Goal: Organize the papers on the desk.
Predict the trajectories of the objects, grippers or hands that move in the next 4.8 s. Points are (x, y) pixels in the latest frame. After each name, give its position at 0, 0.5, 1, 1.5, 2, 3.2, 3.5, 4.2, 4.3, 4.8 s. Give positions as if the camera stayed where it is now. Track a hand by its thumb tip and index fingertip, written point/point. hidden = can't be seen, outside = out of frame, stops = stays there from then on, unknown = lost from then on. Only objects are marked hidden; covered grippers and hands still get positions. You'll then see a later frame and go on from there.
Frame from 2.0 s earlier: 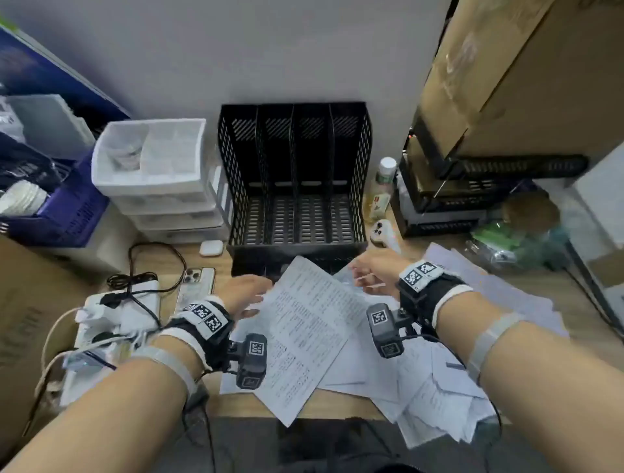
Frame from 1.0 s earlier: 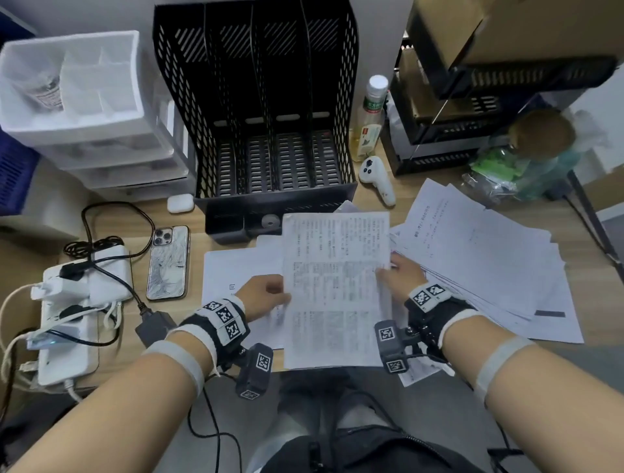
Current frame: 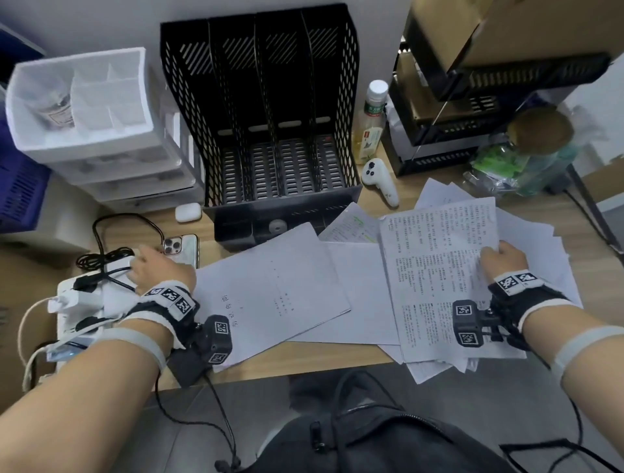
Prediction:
densely printed paper bundle: (446, 278) (381, 304) (363, 332) (387, 293) (417, 189) (417, 309) (442, 328) (448, 325) (448, 327) (439, 327)
document with title page: (268, 295) (397, 253) stops
printed sheet with pink and green highlights: (351, 227) (351, 227) (356, 228) (396, 181) (419, 112) hidden hidden hidden hidden hidden
sparsely printed document: (527, 239) (527, 239) (527, 239) (527, 239) (527, 239) (519, 243) (543, 241) outside outside outside
left hand: (175, 272)/(162, 258) (344, 280)/(348, 278) (311, 286)/(315, 297) (341, 252)/(340, 260) (357, 167)/(369, 172) (376, 275)/(374, 276) (399, 280)/(398, 285) (405, 275)/(405, 279) (407, 275)/(407, 278) (402, 277)/(408, 278)
right hand: (491, 254)/(485, 261) (408, 265)/(408, 271) (379, 237)/(372, 226) (440, 168)/(429, 167) (447, 148)/(432, 158) (518, 299)/(549, 302) (533, 294)/(537, 305) outside outside (566, 310)/(556, 302)

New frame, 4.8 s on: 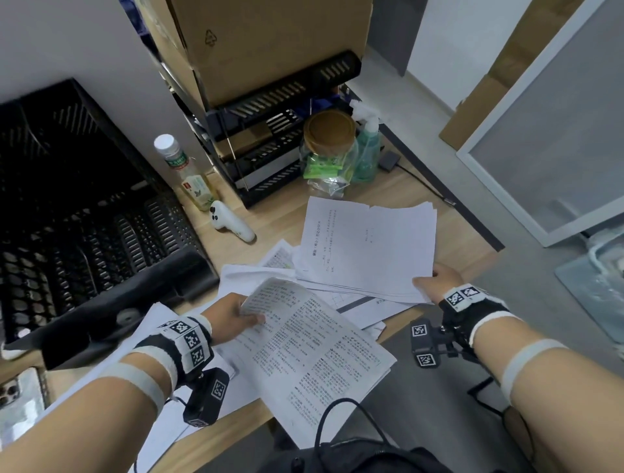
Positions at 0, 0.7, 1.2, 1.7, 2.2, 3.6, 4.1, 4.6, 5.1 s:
densely printed paper bundle: (307, 357) (312, 361) (321, 356) (359, 286) (370, 274) (268, 215) (304, 253) (175, 265) (79, 348)
sparsely printed document: (369, 246) (358, 267) stops
sheet with dark stripe: (366, 309) (366, 309) (398, 301) (480, 213) (441, 187) hidden hidden hidden hidden
sheet with light paragraphs of text: (227, 381) (227, 381) (227, 381) (227, 381) (227, 381) (227, 381) (227, 381) (227, 381) (213, 357)
left hand: (263, 318)/(268, 317) (268, 318)/(271, 322) (275, 308)/(274, 314) (309, 250)/(312, 250) (325, 227)/(336, 207) (229, 241)/(231, 229) (277, 259)/(275, 249) (151, 285)/(154, 274) (57, 378)/(63, 365)
right hand: (420, 280)/(414, 274) (436, 278)/(446, 268) (441, 277)/(433, 281) (566, 176)/(544, 167) (485, 116)/(473, 128) (313, 218)/(310, 203) (349, 241)/(335, 242) (295, 322)/(298, 308) (252, 334)/(256, 335)

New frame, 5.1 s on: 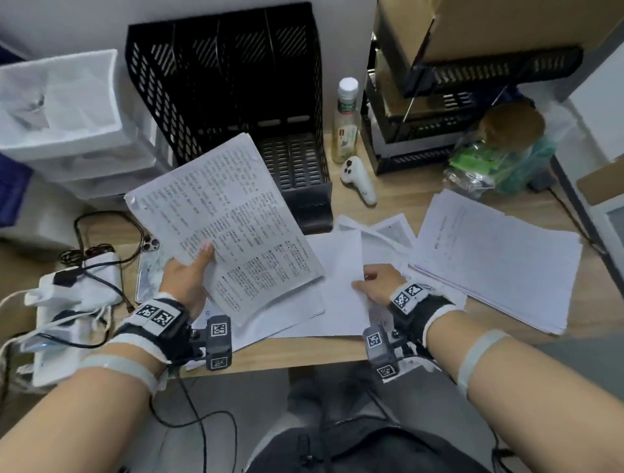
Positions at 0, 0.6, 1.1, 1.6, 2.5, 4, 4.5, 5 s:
densely printed paper bundle: (229, 229) (290, 207) (310, 211) (322, 226) (336, 250) (301, 199) (374, 233) (376, 268)
sheet with light paragraphs of text: (336, 283) (444, 230) (464, 271) (489, 260) (503, 205) stops
printed sheet with yellow highlights: hidden hidden hidden hidden (476, 311) (478, 271) (522, 234) (392, 272)
sheet with bold heading: hidden hidden hidden hidden hidden (426, 296) (429, 282) (429, 282)
left hand: (211, 243)/(214, 237) (267, 217)/(268, 210) (287, 218)/(285, 209) (299, 228)/(296, 220) (312, 244)/(311, 239) (279, 209)/(279, 200) (350, 228)/(350, 223) (354, 250)/(364, 259)
right hand: (354, 284)/(356, 286) (518, 269)/(506, 264) (498, 318)/(494, 303) (487, 320)/(484, 310) (487, 333)/(480, 341) (573, 311)/(566, 305) (579, 307)/(587, 288) (454, 315)/(451, 306)

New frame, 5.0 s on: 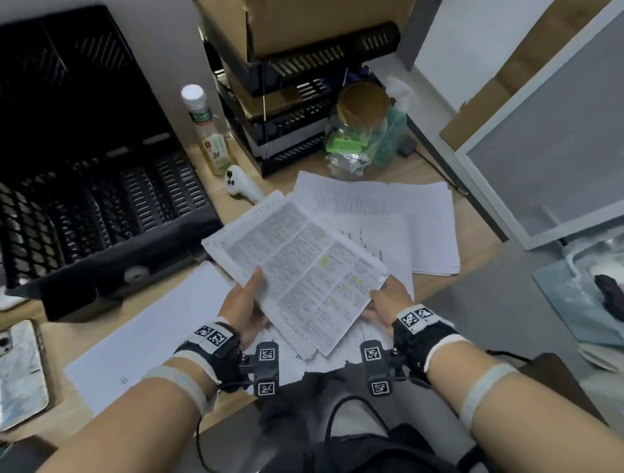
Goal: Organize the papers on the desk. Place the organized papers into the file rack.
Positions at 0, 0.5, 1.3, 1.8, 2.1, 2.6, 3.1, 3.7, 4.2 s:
densely printed paper bundle: (288, 275) (290, 241) (351, 253) (322, 213) (241, 150) (50, 233) outside outside outside
printed sheet with yellow highlights: (304, 273) (295, 243) (355, 258) (328, 216) (246, 152) (51, 234) hidden hidden hidden
left hand: (258, 266)/(273, 270) (278, 273)/(281, 261) (302, 259)/(294, 237) (265, 190)/(260, 202) (150, 138)/(112, 113) outside outside (3, 266)/outside (3, 238)/outside
right hand: (370, 293)/(367, 285) (351, 280)/(352, 261) (408, 260)/(406, 245) (383, 201)/(382, 197) (299, 127)/(283, 116) outside/(32, 119) outside outside outside

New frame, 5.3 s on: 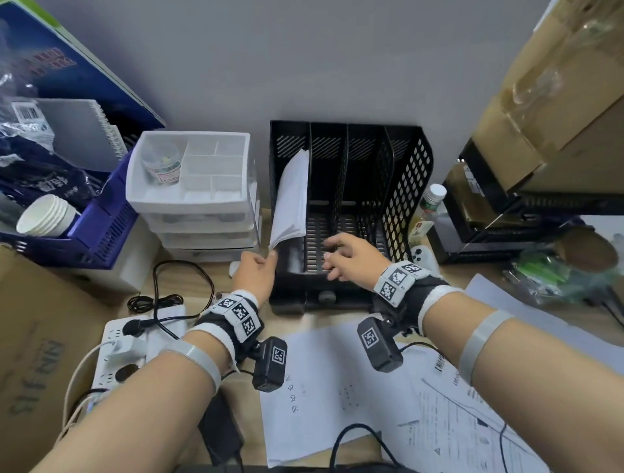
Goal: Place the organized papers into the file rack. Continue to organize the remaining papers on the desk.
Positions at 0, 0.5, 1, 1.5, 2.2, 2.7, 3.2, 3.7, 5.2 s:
document with title page: (336, 388) (334, 388) (394, 365) (515, 400) (501, 404) (479, 403) (486, 400) (501, 423) (422, 392)
sparsely printed document: (556, 332) (556, 332) (556, 332) (556, 332) (556, 332) (556, 332) (556, 332) (556, 332) outside
sheet with bold heading: (478, 395) (478, 395) (478, 395) (478, 395) (445, 340) (443, 324) stops
left hand: (275, 251)/(267, 266) (269, 360)/(252, 344) (336, 315)/(339, 310) (392, 373)/(381, 354) (366, 335)/(362, 325) (442, 368)/(427, 355) (450, 353)/(455, 351) (474, 359)/(466, 351) (386, 341)/(391, 339)
right hand: (325, 255)/(324, 247) (390, 361)/(400, 346) (465, 345)/(461, 344) outside/(617, 415) (611, 440)/(601, 433) (575, 433)/(556, 412) (569, 416)/(562, 398) (584, 403)/(576, 386) outside

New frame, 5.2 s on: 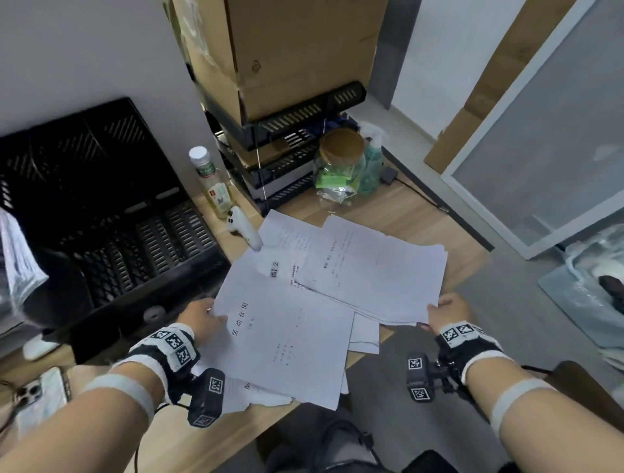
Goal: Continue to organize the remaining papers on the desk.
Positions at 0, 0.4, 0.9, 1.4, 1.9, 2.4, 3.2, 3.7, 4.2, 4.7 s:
document with title page: (278, 339) (282, 341) (288, 337) (296, 398) hidden hidden hidden hidden hidden hidden
sparsely printed document: (375, 271) (373, 272) (348, 298) (295, 346) (292, 343) (385, 275) (354, 241) (312, 185) (303, 221) (222, 218)
left hand: (223, 319)/(227, 314) (226, 322)/(232, 315) (236, 315)/(239, 319) (234, 343)/(246, 328) (244, 310)/(255, 295) (313, 308)/(310, 308) (314, 241)/(314, 233) (269, 192)/(261, 180) (259, 226)/(261, 226) (213, 247)/(214, 253)
right hand: (427, 310)/(430, 307) (436, 313)/(432, 315) (403, 338)/(400, 346) (364, 366)/(370, 369) (339, 324)/(348, 316) (420, 248)/(416, 250) (370, 224)/(371, 212) (338, 183)/(336, 180) (328, 213)/(323, 202) (260, 199)/(267, 178)

